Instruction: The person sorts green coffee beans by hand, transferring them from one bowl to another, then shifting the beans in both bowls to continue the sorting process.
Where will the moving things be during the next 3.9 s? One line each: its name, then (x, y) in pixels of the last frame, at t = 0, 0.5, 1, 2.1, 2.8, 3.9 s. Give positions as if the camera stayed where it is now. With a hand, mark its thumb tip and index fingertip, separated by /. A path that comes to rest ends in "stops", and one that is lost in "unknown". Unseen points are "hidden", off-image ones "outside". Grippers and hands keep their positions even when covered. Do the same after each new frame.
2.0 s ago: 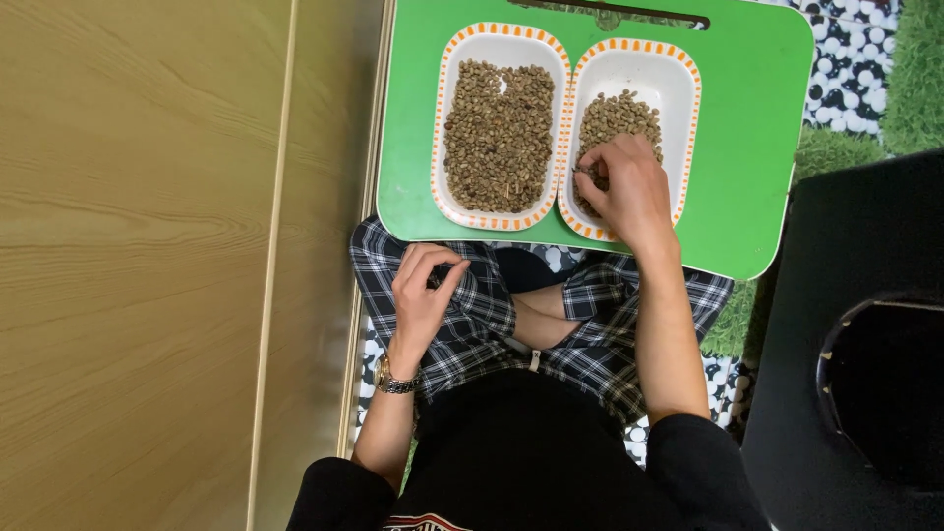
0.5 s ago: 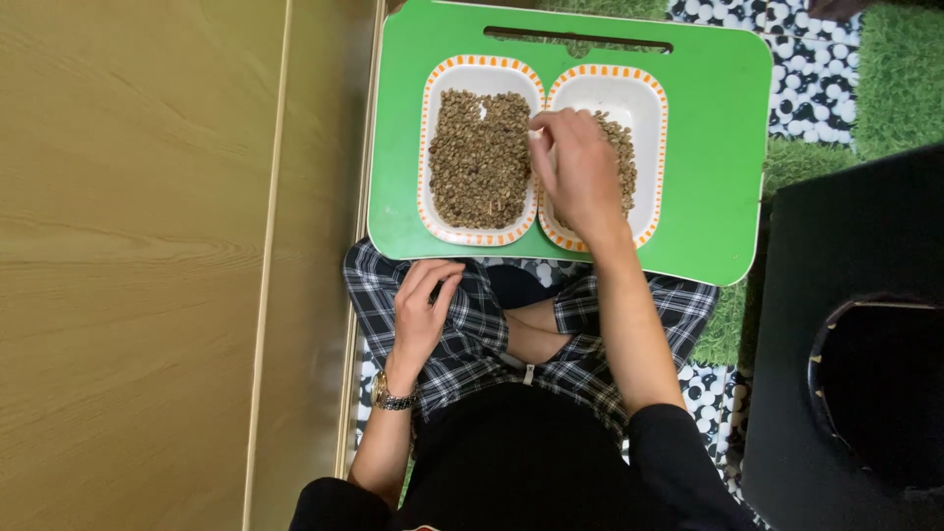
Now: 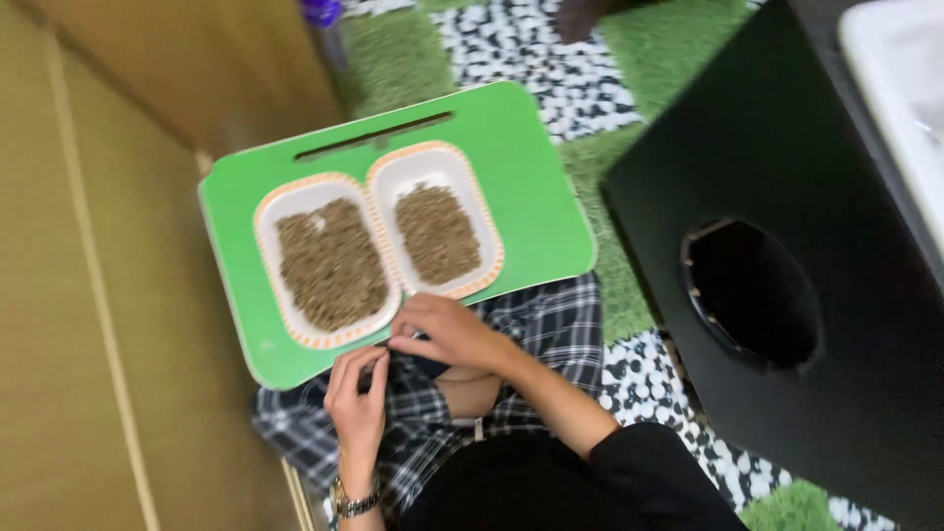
left hand: (386, 361)/(382, 352) (421, 342)/(419, 334) (425, 328)/(418, 321) (350, 323)/(332, 314) (329, 336)/(313, 327) (324, 328)/(319, 326)
right hand: (396, 343)/(401, 337) (428, 331)/(432, 329) (430, 323)/(432, 321) (383, 274)/(377, 251) (352, 287)/(348, 273) (420, 258)/(422, 253)

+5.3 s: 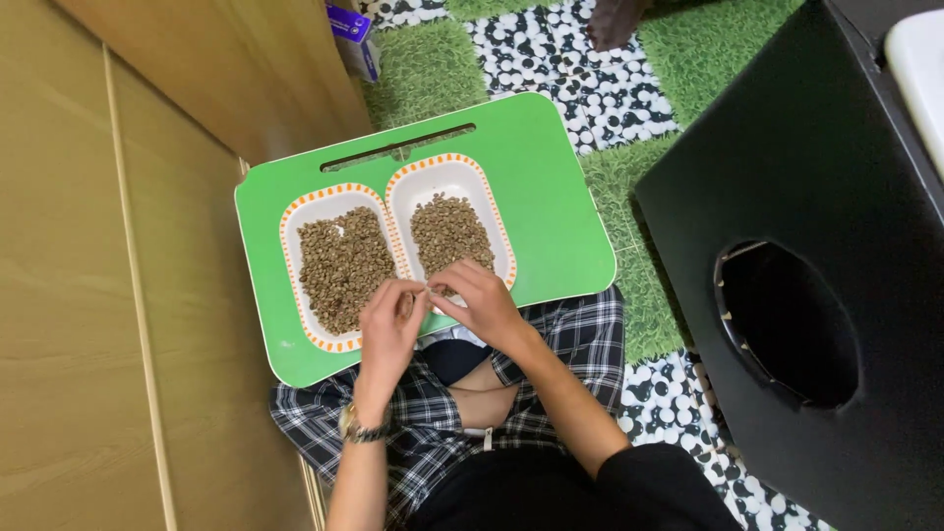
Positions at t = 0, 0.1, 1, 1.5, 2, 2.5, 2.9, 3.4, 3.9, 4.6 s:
green coffee bean: (428, 289) (439, 281) (462, 266) hidden hidden hidden hidden hidden hidden hidden
green coffee bean: hidden hidden hidden hidden hidden hidden (349, 295) (372, 282) (464, 265) hidden
green coffee bean: hidden hidden hidden hidden hidden hidden hidden (348, 317) (351, 314) (465, 272)
left hand: (425, 296)/(426, 293) (440, 285)/(438, 284) (454, 273)/(453, 273) (440, 291)/(433, 295) (349, 331)/(337, 322) (349, 322)/(338, 314) (350, 319)/(340, 315) (354, 319)/(340, 319) (355, 314)/(345, 317) (469, 273)/(458, 269)
right hand: (429, 294)/(428, 286) (441, 286)/(438, 279) (472, 262)/(471, 262) (467, 269)/(469, 269) (396, 300)/(394, 289) (358, 302)/(349, 291) (357, 299)/(353, 292) (376, 284)/(372, 282) (466, 264)/(468, 262) (515, 292)/(520, 293)

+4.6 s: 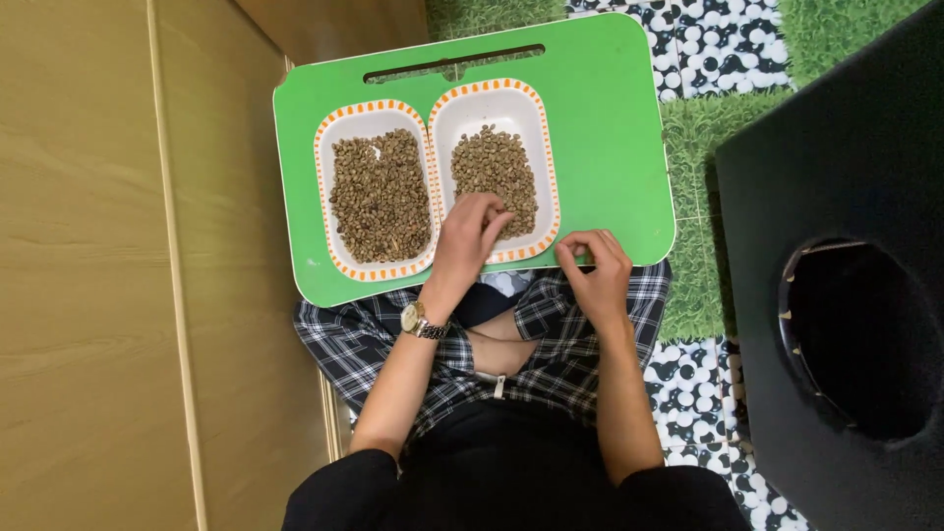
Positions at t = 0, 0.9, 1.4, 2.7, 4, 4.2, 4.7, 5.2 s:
left hand: (513, 214)/(502, 207) (513, 178)/(515, 169) (506, 177)/(502, 169) (386, 250)/(377, 233) (381, 227)/(379, 218) (379, 229)/(378, 222) (382, 223)/(380, 221) (477, 220)/(473, 215)
right hand: (559, 244)/(563, 246) (575, 244)/(581, 250) (573, 246)/(577, 249) (481, 220)/(479, 198) (465, 202)/(470, 201) (483, 202)/(487, 200) stops

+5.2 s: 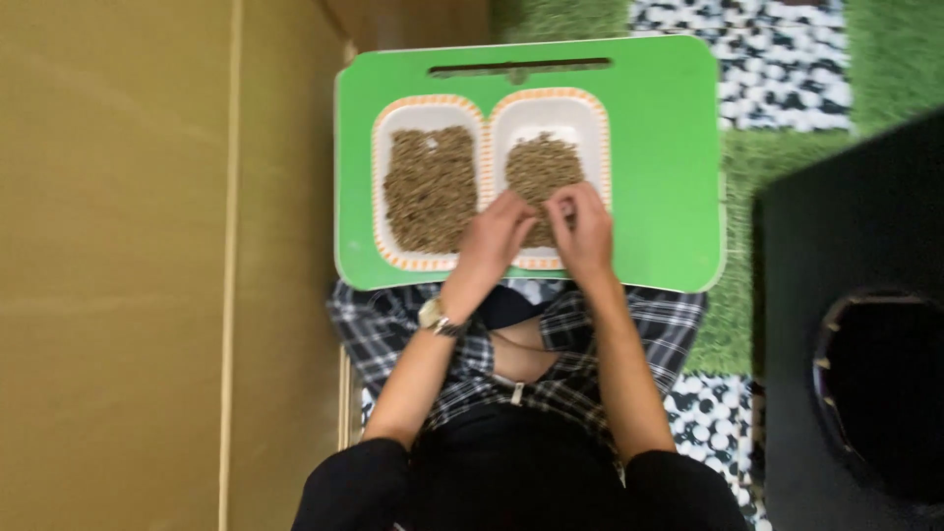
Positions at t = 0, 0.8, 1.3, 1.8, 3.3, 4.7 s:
green coffee bean: hidden hidden hidden (446, 194) (555, 210) hidden
left hand: (536, 223)/(533, 217) (396, 215)/(401, 202) (408, 203)/(419, 197) (439, 197)/(446, 194) (550, 217)/(548, 217) (403, 188)/(404, 177)
right hand: (546, 205)/(552, 205) (546, 206)/(555, 203) (546, 210)/(554, 206) (547, 207)/(553, 206) (558, 206)/(555, 207) (525, 220)/(535, 184)

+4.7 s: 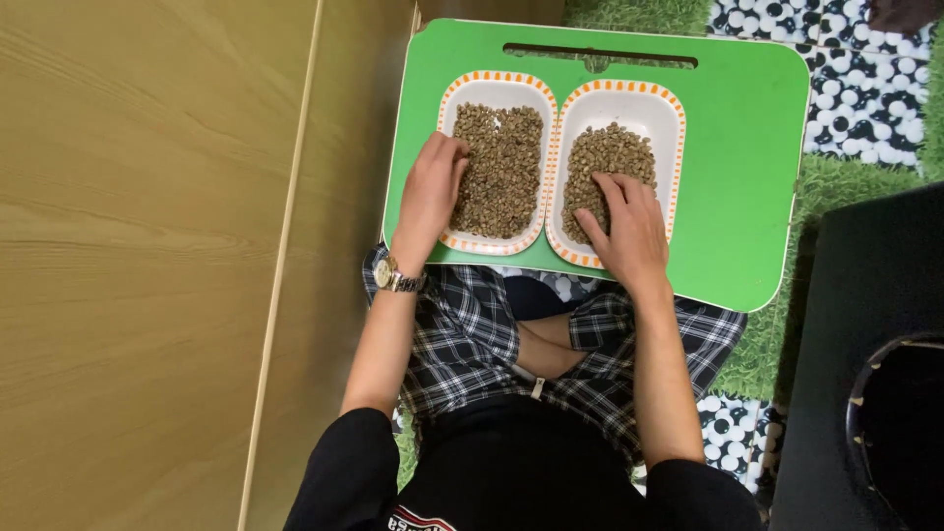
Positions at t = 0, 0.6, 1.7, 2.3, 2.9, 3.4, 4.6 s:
left hand: (465, 163)/(467, 152) (479, 164)/(487, 145) (487, 142)/(494, 138) (503, 138)/(506, 140) (591, 206)/(602, 203) (619, 215)/(611, 230) (494, 199)/(482, 183)
right hand: (581, 213)/(596, 177) (576, 216)/(591, 178) (578, 211)/(594, 179) (584, 209)/(599, 178) (608, 197)/(614, 198) (623, 197)/(615, 188) (585, 209)/(600, 189)

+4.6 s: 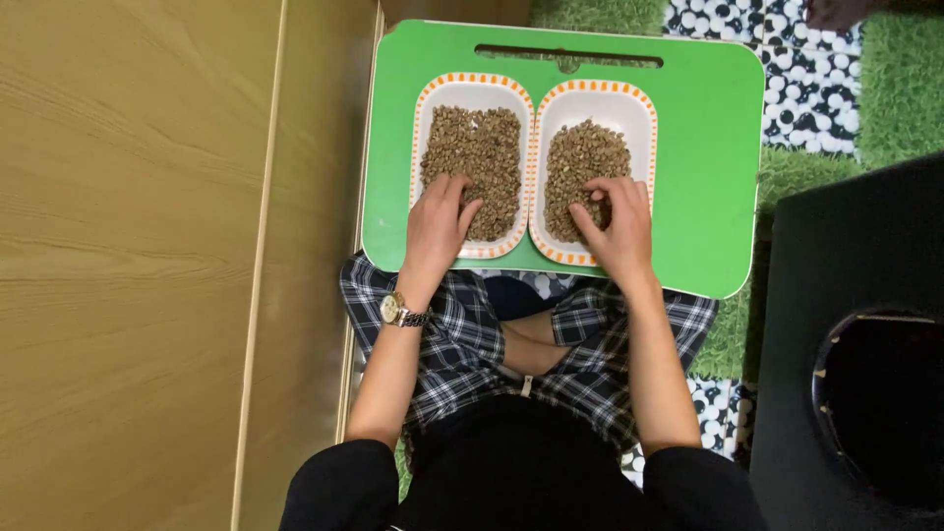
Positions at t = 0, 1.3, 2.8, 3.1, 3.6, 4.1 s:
green coffee bean: hidden hidden (484, 191) (484, 190) (493, 184) (613, 221)
left hand: (482, 202)/(469, 187) (480, 198)/(477, 182) (480, 192)/(483, 188) (479, 190)/(484, 188) (485, 183)/(492, 182) (608, 224)/(608, 219)
right hand: (572, 209)/(586, 189) (488, 194)/(492, 180) (590, 207)/(595, 202) (608, 210)/(615, 209) (605, 209)/(612, 211) (613, 224)/(617, 218)

